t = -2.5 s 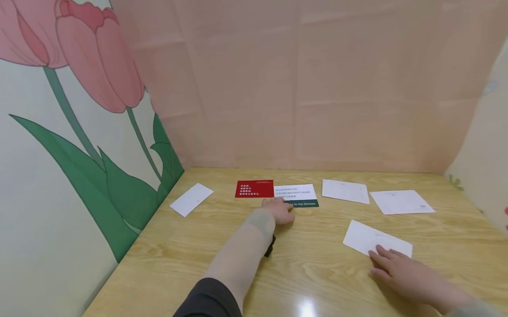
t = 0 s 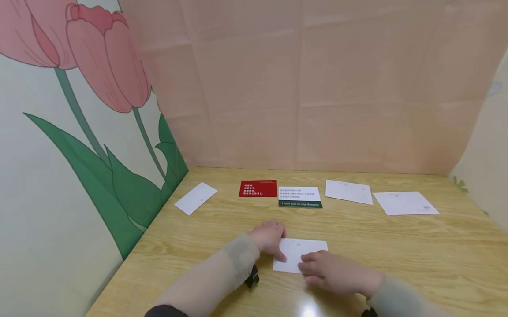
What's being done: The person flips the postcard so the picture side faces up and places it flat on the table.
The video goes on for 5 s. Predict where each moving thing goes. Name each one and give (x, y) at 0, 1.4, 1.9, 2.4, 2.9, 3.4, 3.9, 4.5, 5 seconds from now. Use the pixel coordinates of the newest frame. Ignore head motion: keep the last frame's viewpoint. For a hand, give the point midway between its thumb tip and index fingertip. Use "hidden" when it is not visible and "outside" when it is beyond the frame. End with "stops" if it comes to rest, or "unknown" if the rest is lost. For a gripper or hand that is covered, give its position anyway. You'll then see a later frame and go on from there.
postcard with dark green front and white back: (301, 256) (303, 253) (303, 252) (303, 246) (302, 237) (302, 236) (303, 242) stops
left hand: (296, 250) (295, 246) (293, 242) (292, 234) (292, 230) (290, 236) (292, 247) (292, 254) (292, 258)
right hand: (311, 275) (326, 249) (327, 244) (329, 234) (331, 229) (334, 238) (337, 251) (335, 258) (335, 261)

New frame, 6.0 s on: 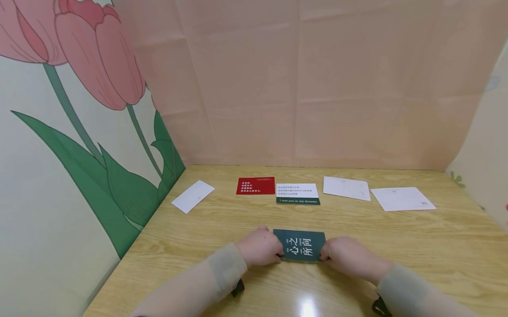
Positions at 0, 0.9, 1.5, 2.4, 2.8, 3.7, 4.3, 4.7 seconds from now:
postcard with dark green front and white back: (299, 246) (299, 247) (299, 247) (290, 252) (280, 252) (265, 242) (250, 229) (244, 222)
left hand: (292, 262) (291, 263) (291, 263) (282, 252) (284, 249) (275, 244) (259, 232) (254, 223)
right hand: (332, 265) (333, 265) (333, 264) (310, 287) (288, 295) (302, 269) (354, 234) (377, 221)

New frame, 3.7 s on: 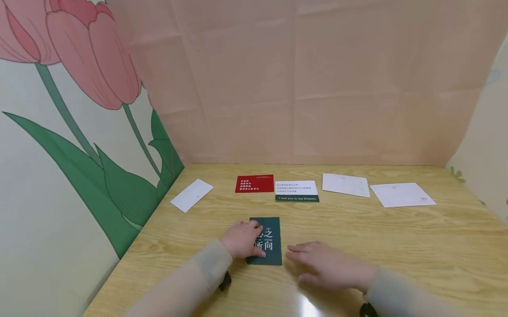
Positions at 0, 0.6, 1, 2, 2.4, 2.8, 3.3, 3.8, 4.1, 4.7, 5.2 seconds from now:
postcard with dark green front and white back: (264, 240) (249, 228) (243, 221) (241, 215) stops
postcard with blue-bordered front and white back: (346, 185) (346, 185) (346, 185) (345, 184) (344, 191) (348, 203) (343, 227) (322, 239) (311, 243) stops
left hand: (274, 243) (258, 230) (253, 222) (250, 215) (250, 215) unknown
right hand: (301, 267) (353, 231) (376, 218) (349, 200) (350, 209) (354, 225) (354, 254) (333, 268) (323, 275) (317, 274) (313, 276)

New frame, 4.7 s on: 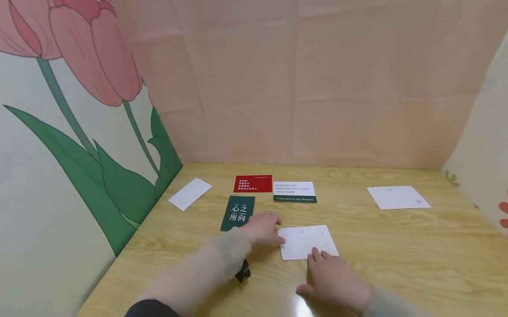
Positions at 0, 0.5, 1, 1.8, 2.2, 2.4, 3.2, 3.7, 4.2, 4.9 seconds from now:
right hand: (314, 274) (310, 275) (322, 270) (329, 238) (330, 239) (329, 238) (329, 238) (328, 238) (328, 238) (330, 229)

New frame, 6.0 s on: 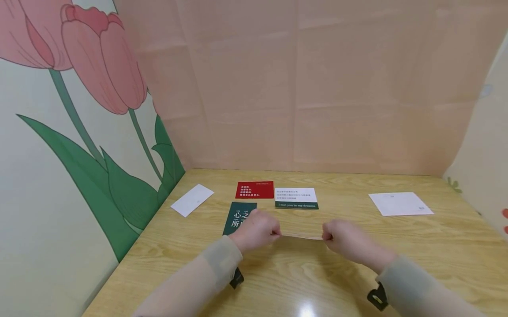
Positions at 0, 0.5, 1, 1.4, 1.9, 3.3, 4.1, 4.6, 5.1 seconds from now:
postcard with blue-bordered front and white back: (302, 237) (301, 240) (300, 244) (301, 246) (301, 247) (306, 251) (308, 253) (316, 254) (326, 250)
left hand: (291, 239) (292, 248) (292, 256) (291, 261) (292, 262) (295, 254) (310, 256) (321, 255) (325, 258)
right hand: (336, 242) (336, 253) (333, 261) (333, 265) (331, 266) (329, 275) (323, 285) (318, 292) (323, 286)

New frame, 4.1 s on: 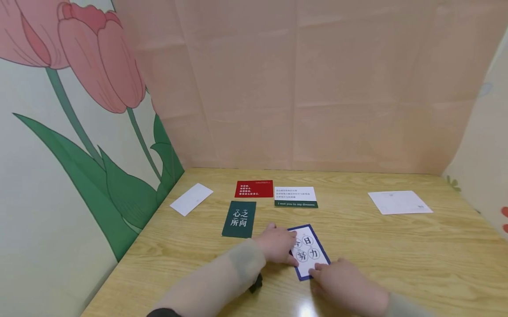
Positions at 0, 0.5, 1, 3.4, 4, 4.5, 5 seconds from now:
postcard with blue-bordered front and white back: (307, 252) (316, 253) (325, 249) (335, 196) stops
white postcard: (192, 200) (192, 200) (192, 200) (193, 202) (191, 209) (190, 225) (192, 252)
left hand: (309, 255) (320, 254) (324, 257) (202, 215) (201, 216) (204, 238) (206, 270)
right hand: (322, 284) (317, 291) (322, 285) (344, 212) unknown

